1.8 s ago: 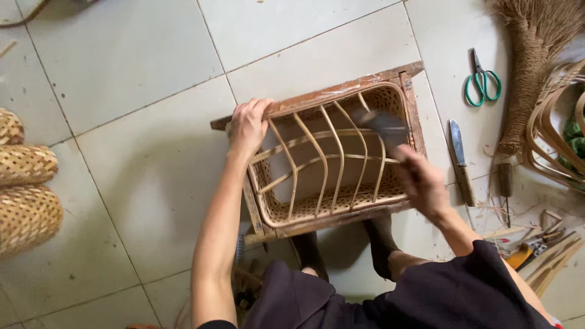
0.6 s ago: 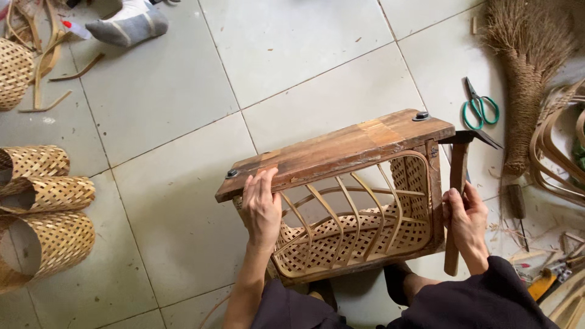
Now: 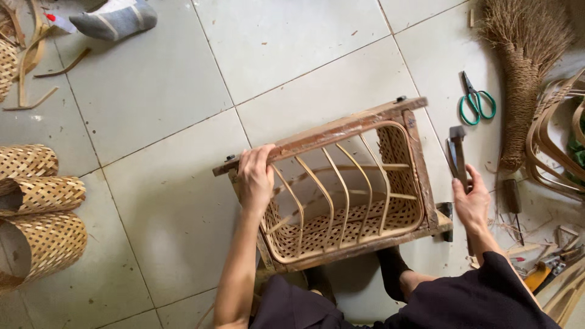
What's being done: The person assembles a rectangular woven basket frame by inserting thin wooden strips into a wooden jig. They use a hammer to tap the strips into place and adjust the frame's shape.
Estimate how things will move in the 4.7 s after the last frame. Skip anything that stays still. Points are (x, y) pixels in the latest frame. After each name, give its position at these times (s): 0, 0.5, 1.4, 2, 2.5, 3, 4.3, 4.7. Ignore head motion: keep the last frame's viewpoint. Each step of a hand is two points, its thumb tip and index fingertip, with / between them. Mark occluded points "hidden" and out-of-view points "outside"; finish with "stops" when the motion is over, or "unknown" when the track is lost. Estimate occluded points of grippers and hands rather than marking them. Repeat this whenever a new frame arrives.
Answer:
rectangular woven basket: (340, 194) (336, 185) stops
bunch of short bamboo strips: hidden hidden (360, 181) (350, 181) (324, 184) (320, 181) (453, 129) (452, 202)
left hand: (268, 159)/(272, 146) (270, 153)/(272, 135) (281, 148)/(284, 146) (272, 148)/(276, 143) (267, 144)/(272, 139) (261, 143)/(271, 139) (302, 147)/(302, 142) (303, 145)/(305, 141)
right hand: (455, 183)/(468, 166) (452, 194)/(468, 176) (342, 139)/(353, 143) (321, 144)/(331, 144) (300, 156)/(310, 154) (308, 157)/(311, 156) (445, 106)/(457, 110) (441, 181)/(451, 183)

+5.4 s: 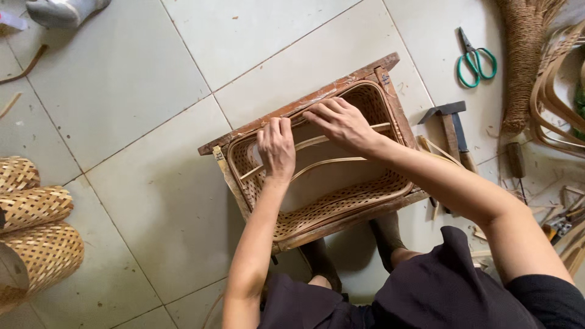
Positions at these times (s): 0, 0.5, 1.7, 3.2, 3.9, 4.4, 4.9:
rectangular woven basket: (320, 160) (319, 159) (318, 161) (327, 163) (332, 158) (339, 158) (341, 153)
knife with wooden handle: (463, 149) (463, 149) (463, 149) (477, 135) (486, 148) (356, 120) (285, 118)
left hand: (282, 124)/(283, 120) (287, 135)/(286, 119) (291, 141)/(289, 125) (297, 149)/(301, 128) (298, 147)/(305, 124) (305, 143)/(307, 126) (310, 141)/(304, 133)
right hand: (322, 124)/(305, 110) (323, 126)/(306, 113) (316, 129)/(304, 118) (464, 137)/(474, 129) (481, 142)/(492, 140) (337, 122)/(309, 111) (278, 124)/(284, 123)

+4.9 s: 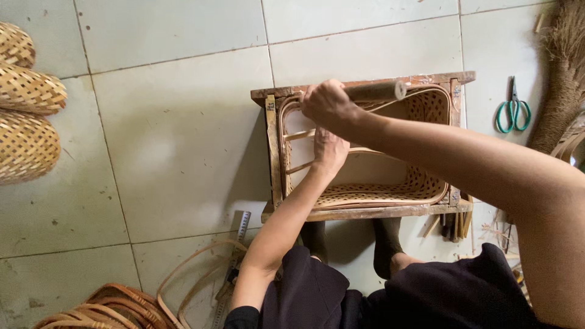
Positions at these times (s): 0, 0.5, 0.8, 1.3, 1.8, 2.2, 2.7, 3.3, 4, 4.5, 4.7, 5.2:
knife with wooden handle: (356, 92) (409, 101) (401, 100) (411, 97) (431, 92) (445, 86) (485, 82) (492, 69) (523, 56) (483, 73) (482, 73) (543, 83)
left hand: (345, 127)/(340, 118) (336, 133)/(352, 112) (339, 126)/(347, 112) (329, 134)/(348, 108) (331, 134)/(350, 114) (331, 132)/(349, 115) (330, 129)/(351, 114) (334, 131)/(349, 112) (333, 128)/(348, 113) (329, 131)/(347, 113) (330, 131)/(347, 114) (331, 124)/(344, 108)
right hand: (321, 99)/(329, 100) (368, 105)/(376, 100) (356, 100)/(364, 104) (362, 101)/(370, 99) (378, 100)/(388, 97) (387, 98)/(400, 95) (430, 88)/(437, 88) (423, 82)/(422, 72) (448, 74)/(453, 77) (416, 90)/(398, 88) (417, 90)/(412, 87) (494, 78)/(487, 80)

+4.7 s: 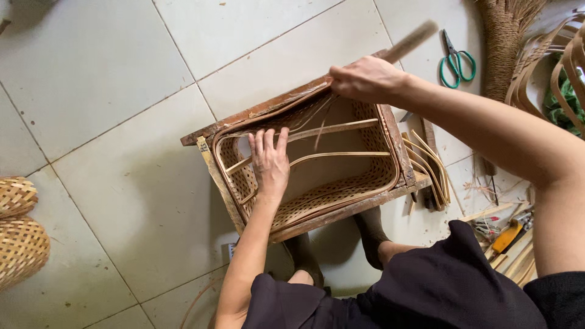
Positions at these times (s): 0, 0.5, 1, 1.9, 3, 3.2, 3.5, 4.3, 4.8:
knife with wooden handle: (382, 60) (425, 58) (460, 108) (471, 126) stops
short bent bamboo strip: hidden hidden hidden hidden hidden (471, 100) (439, 135) (387, 141) (381, 144)
left hand: (274, 149)/(284, 128) (275, 141)/(280, 123) (279, 132)/(282, 127) (313, 105)/(316, 98) (378, 213)/(365, 189) (372, 213)/(365, 193) (364, 199)/(363, 195) (326, 119)/(327, 111) (318, 96)/(319, 92)
right hand: (342, 85)/(338, 83) (402, 57)/(399, 60) (460, 102)/(471, 89) (357, 95)/(345, 84) (423, 123)/(430, 126) (462, 86)/(457, 91) (399, 85)/(386, 85) (345, 98)/(349, 101) (344, 100)/(347, 102)

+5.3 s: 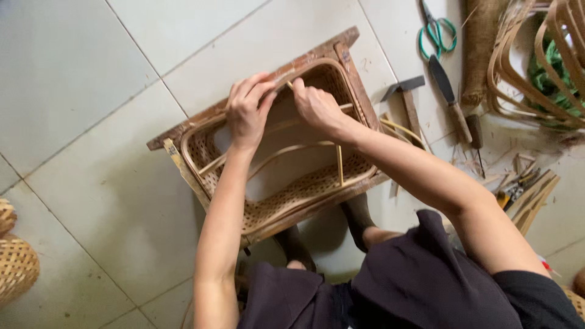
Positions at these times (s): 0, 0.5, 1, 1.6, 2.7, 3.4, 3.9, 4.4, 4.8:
short bent bamboo strip: (335, 137) (318, 124) stops
short bent bamboo strip: hidden hidden hidden hidden (301, 151) (296, 150) (298, 138) stops
short bent bamboo strip: hidden hidden hidden hidden hidden hidden hidden (307, 136) (271, 164)
left hand: (271, 95)/(269, 87) (252, 102)/(247, 98) (249, 98)/(248, 97) (251, 101)/(248, 102) (247, 103)/(243, 103) (241, 102)/(244, 100) (229, 119)/(229, 115) (287, 217)/(274, 201) (285, 227)/(277, 213)
right hand: (303, 95)/(305, 94) (269, 93)/(255, 73) (287, 79)/(277, 63) (399, 110)/(401, 111) (276, 113)/(279, 113) (269, 109)/(273, 98) (388, 110)/(395, 113) (310, 89)/(300, 73) (248, 118)/(247, 117)

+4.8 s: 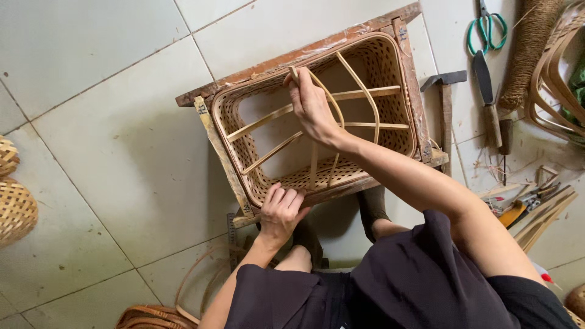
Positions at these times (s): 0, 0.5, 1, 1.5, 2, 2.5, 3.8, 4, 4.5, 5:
hammer with wooden handle: (446, 110) (446, 110) (446, 110) (446, 110) (446, 110) (446, 110) (446, 110) (446, 110) (458, 98) (388, 73)
short bent bamboo strip: hidden hidden hidden hidden (453, 134) (305, 138) (289, 138) stops
left hand: (306, 207)/(302, 191) (266, 90)/(263, 80) (264, 80)/(265, 75) (244, 86)/(244, 80) (242, 86)/(240, 82) (242, 85)/(239, 84) (243, 83)/(241, 80) (245, 85)/(244, 81) (273, 104)/(270, 80) (269, 81)/(277, 76)
right hand: (293, 82)/(290, 82) (291, 96)/(294, 96) (282, 95)/(284, 94) (441, 87)/(445, 89) (449, 98)/(451, 95) (291, 63)/(278, 75) (261, 102)/(262, 97) (294, 102)/(280, 84) (453, 111)/(468, 103) (400, 96)/(393, 65)

